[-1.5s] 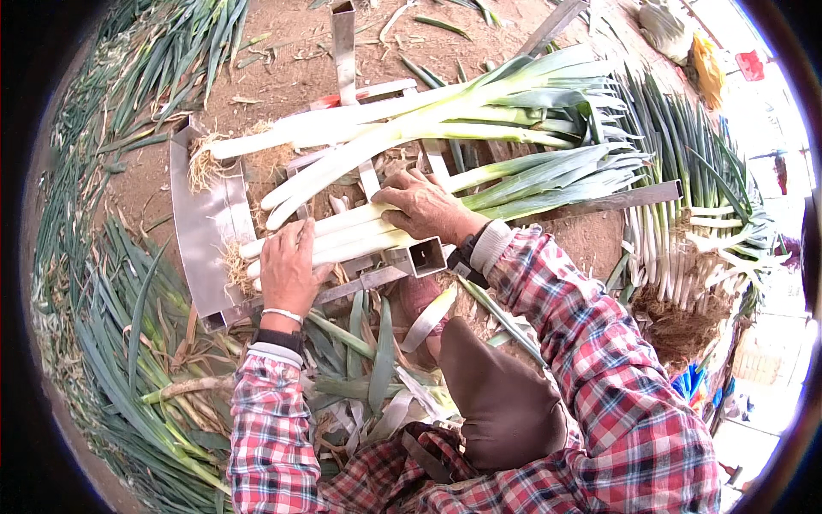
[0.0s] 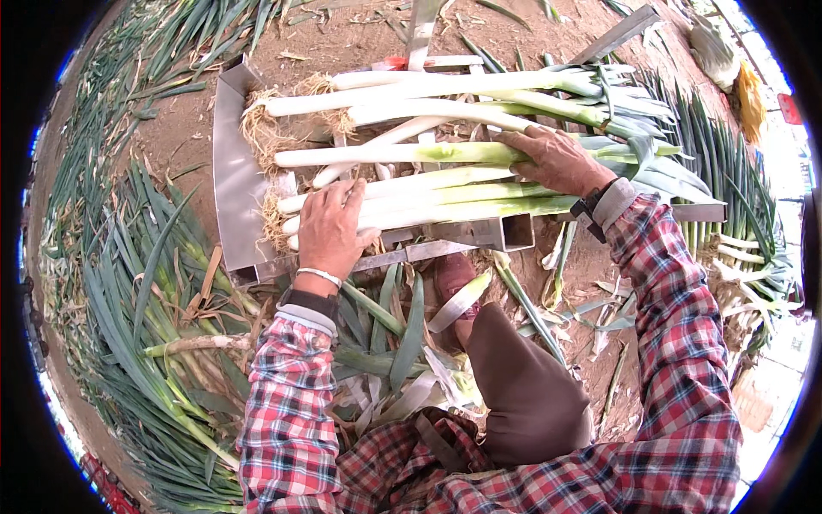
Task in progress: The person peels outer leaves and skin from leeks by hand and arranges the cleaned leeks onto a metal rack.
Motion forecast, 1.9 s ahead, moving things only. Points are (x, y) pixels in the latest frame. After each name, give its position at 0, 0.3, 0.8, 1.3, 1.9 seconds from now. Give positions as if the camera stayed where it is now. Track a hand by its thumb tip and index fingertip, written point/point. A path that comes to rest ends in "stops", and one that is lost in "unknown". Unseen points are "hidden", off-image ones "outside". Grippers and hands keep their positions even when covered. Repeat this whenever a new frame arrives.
long leek with bright green neck: (450, 153) (467, 137) (475, 55) (449, 65) (449, 65)
curved white leek with roots: (475, 113) (475, 113) (475, 113) (466, 119) (416, 142)
right hand: (518, 169)/(500, 135) (579, 142)/(554, 102) (540, 55)/(536, 40) (534, 144)/(527, 118) (506, 155)/(483, 131)

